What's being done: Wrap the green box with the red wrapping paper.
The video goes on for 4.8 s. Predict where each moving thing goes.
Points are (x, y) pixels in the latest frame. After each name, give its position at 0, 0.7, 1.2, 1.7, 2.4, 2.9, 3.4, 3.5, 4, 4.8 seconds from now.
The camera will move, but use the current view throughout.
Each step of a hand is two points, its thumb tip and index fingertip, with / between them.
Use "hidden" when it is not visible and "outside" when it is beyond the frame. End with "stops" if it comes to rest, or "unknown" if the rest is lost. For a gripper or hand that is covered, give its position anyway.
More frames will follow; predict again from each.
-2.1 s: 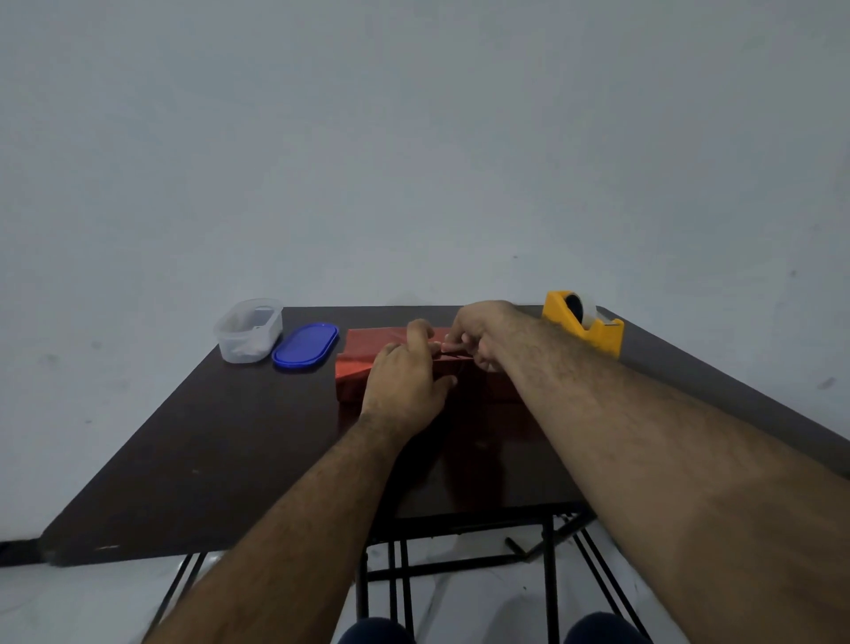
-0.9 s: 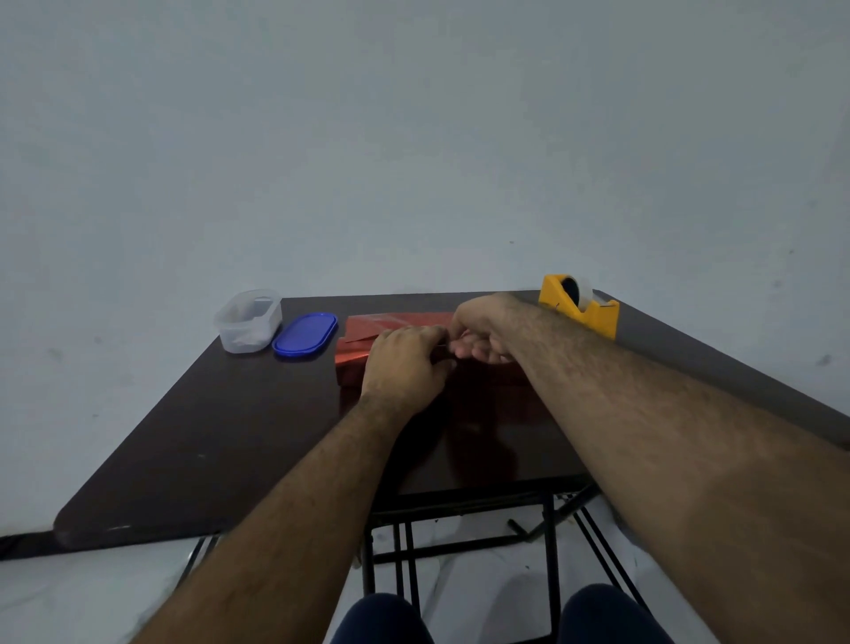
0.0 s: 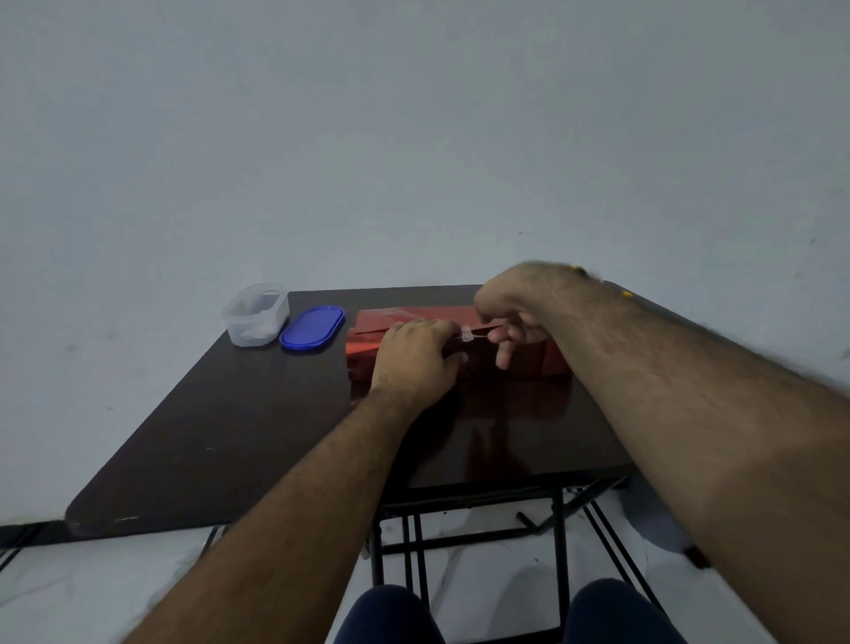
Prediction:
box wrapped in shiny red paper: (461, 345) (467, 341) (476, 340) (477, 332) (474, 332) (474, 332) (482, 334) (484, 333) (466, 333) (471, 324)
left hand: (463, 352)/(457, 325) (464, 352)/(455, 325) (452, 353)/(457, 330) (463, 339)/(449, 327) (459, 347)/(463, 332) (457, 349)/(440, 320) (454, 349)/(454, 310) (455, 348)/(454, 310) (499, 346)/(486, 305) (607, 301)/(586, 293)
right hand: (492, 313)/(501, 331) (494, 344)/(468, 328) (456, 322)/(484, 334) (459, 339)/(471, 327) (461, 348)/(473, 329) (477, 353)/(485, 330) (510, 352)/(516, 333) (514, 352)/(532, 337) (498, 320)/(495, 294) (620, 298)/(630, 295)

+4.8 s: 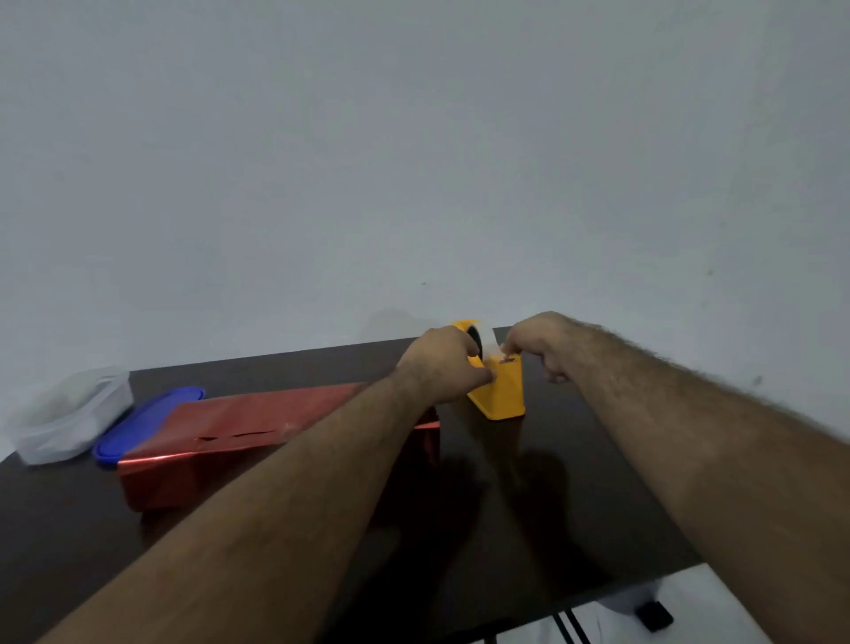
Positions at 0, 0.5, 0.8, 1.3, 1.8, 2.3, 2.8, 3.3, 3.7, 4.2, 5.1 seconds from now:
box wrapped in shiny red paper: (272, 438) (272, 438) (272, 438) (272, 438) (272, 438) (272, 438) (272, 438) (292, 446) (301, 442) stops
piece of clear tape: hidden hidden (510, 356) (512, 361) (499, 335) (424, 320) (341, 360) (346, 359) (342, 371) (348, 373) (361, 410)
left hand: (490, 371)/(472, 359) (502, 370)/(481, 361) (503, 370)/(479, 364) (497, 371)/(479, 373) (469, 340)/(467, 355) (414, 336)/(410, 339) (323, 370)/(329, 375) (330, 359)/(330, 373) (326, 371)/(328, 382) (330, 373)/(330, 378) (346, 404)/(333, 405)
right hand: (511, 360)/(523, 355) (515, 351)/(521, 348) (518, 368)/(524, 369) (512, 367)/(530, 369) (494, 337)/(503, 345) (423, 310)/(434, 320) (367, 421)/(377, 379) (383, 442)/(392, 406) (378, 438)/(369, 399) (379, 445)/(391, 411) (381, 443)/(394, 406)

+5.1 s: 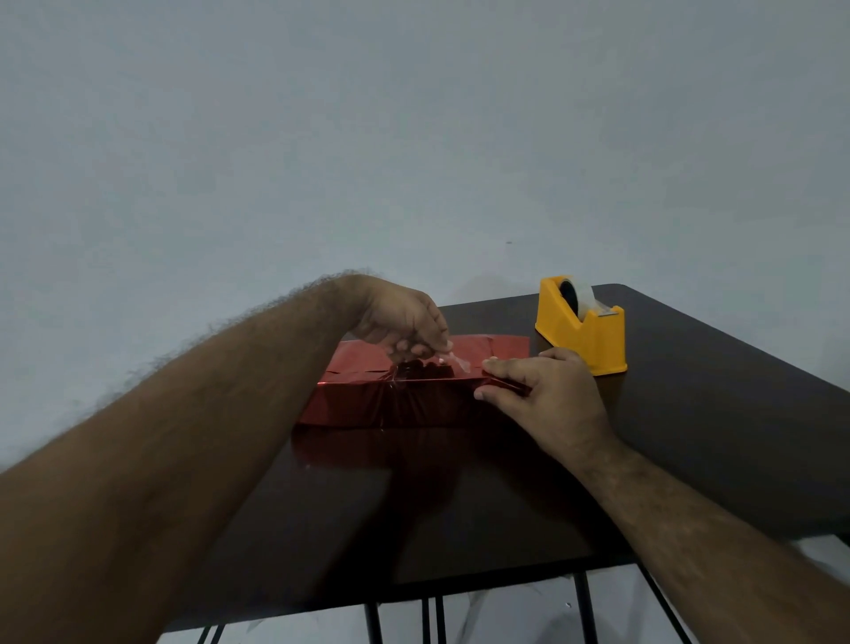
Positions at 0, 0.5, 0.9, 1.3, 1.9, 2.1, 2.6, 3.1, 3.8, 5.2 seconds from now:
left hand: (442, 355)/(431, 355) (436, 359)/(426, 358) (435, 365)/(423, 353) (435, 366)/(429, 348) (426, 351)/(400, 336) (456, 372)/(412, 360) (463, 373)/(426, 355) (437, 372)/(403, 348) (372, 366)/(384, 370) (442, 347)/(452, 337)
right hand: (477, 391)/(487, 357) (478, 390)/(490, 353) (478, 389)/(488, 354) (479, 388)/(487, 355) (478, 391)/(485, 358) (479, 391)/(486, 358) (478, 390)/(488, 358) (478, 391)/(487, 361) (443, 382)/(451, 334) (518, 301)/(542, 320)

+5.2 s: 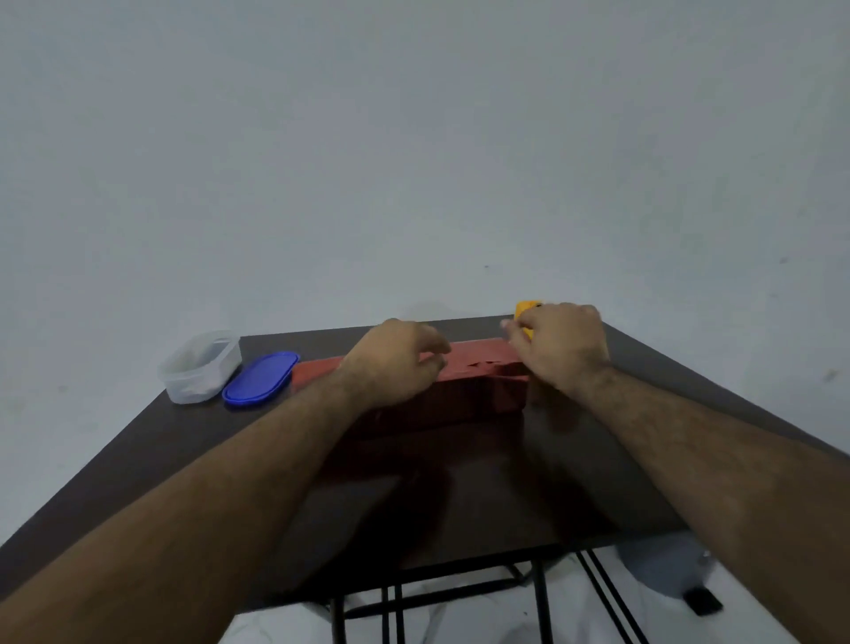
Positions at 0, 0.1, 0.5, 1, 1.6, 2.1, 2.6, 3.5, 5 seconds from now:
piece of clear tape: hidden hidden hidden (586, 329) (584, 380) (507, 276) (379, 275) (333, 344) (359, 385)
left hand: (441, 356)/(448, 348) (473, 342)/(480, 340) (577, 344)/(551, 342) (573, 340)/(552, 338) (539, 335)/(552, 342) (498, 280)/(496, 291) (374, 290)/(377, 286) (308, 355)/(331, 339) (349, 377)/(352, 370)
right hand: (507, 318)/(525, 336) (562, 307)/(573, 314) (580, 328)/(594, 327) (593, 347)/(608, 344) (576, 379)/(591, 380) (503, 277)/(512, 284) (386, 276)/(387, 275) (382, 395)/(386, 372) (382, 418)/(374, 377)

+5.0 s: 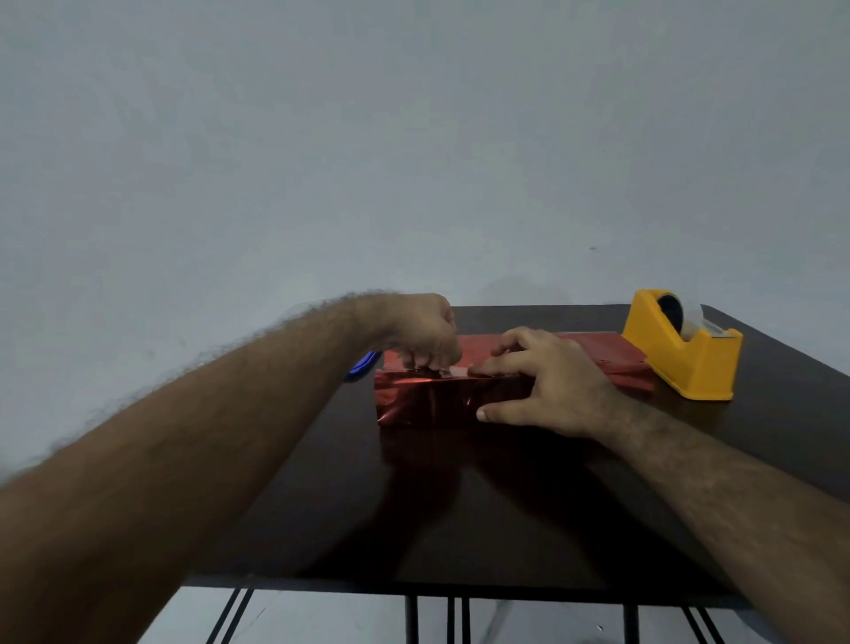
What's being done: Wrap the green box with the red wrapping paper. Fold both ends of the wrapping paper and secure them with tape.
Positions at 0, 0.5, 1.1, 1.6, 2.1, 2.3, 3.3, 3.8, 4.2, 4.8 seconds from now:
box wrapped in shiny red paper: (505, 380) (509, 379) (507, 379) (492, 293) (489, 304) (493, 313) (499, 321) stops
left hand: (443, 362)/(444, 355) (424, 358)/(408, 344) (405, 317)/(385, 317) (463, 307)/(415, 292) (491, 371)/(455, 336) (504, 379)/(465, 337) (429, 215)/(466, 228) (462, 231)/(475, 227) (480, 216)/(472, 219) (456, 253)/(446, 235)
right hand: (481, 412)/(470, 365) (483, 414)/(469, 365) (482, 396)/(474, 329) (531, 272)/(519, 269) (493, 336)/(496, 323) (493, 383)/(505, 335) (520, 229)/(508, 234) (520, 245)/(503, 234) (525, 232)/(528, 229) (507, 238)/(508, 217)

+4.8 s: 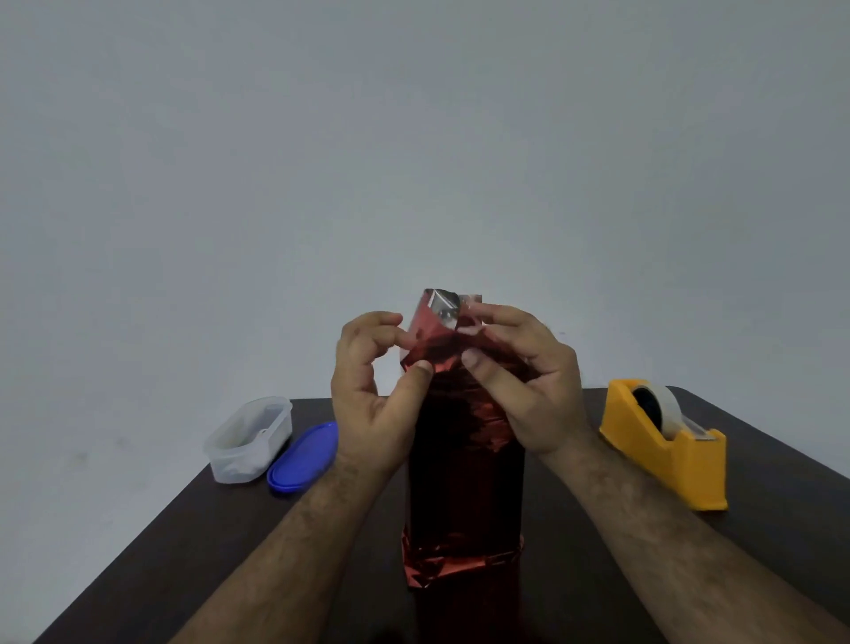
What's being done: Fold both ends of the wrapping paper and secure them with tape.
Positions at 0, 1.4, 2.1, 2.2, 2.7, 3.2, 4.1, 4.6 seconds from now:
left hand: (417, 363)/(406, 342) (438, 365)/(445, 339) (447, 376)/(435, 356) (446, 374)/(442, 354) (446, 384)/(459, 364) (416, 394)/(459, 369) (459, 350)/(454, 314) (455, 354)/(454, 354)
right hand: (470, 348)/(471, 323) (487, 357)/(468, 340) (482, 343)/(475, 310) (454, 376)/(458, 307) (498, 328)/(479, 331) (452, 353)/(448, 324) (455, 381)/(445, 346) (455, 385)/(461, 306)

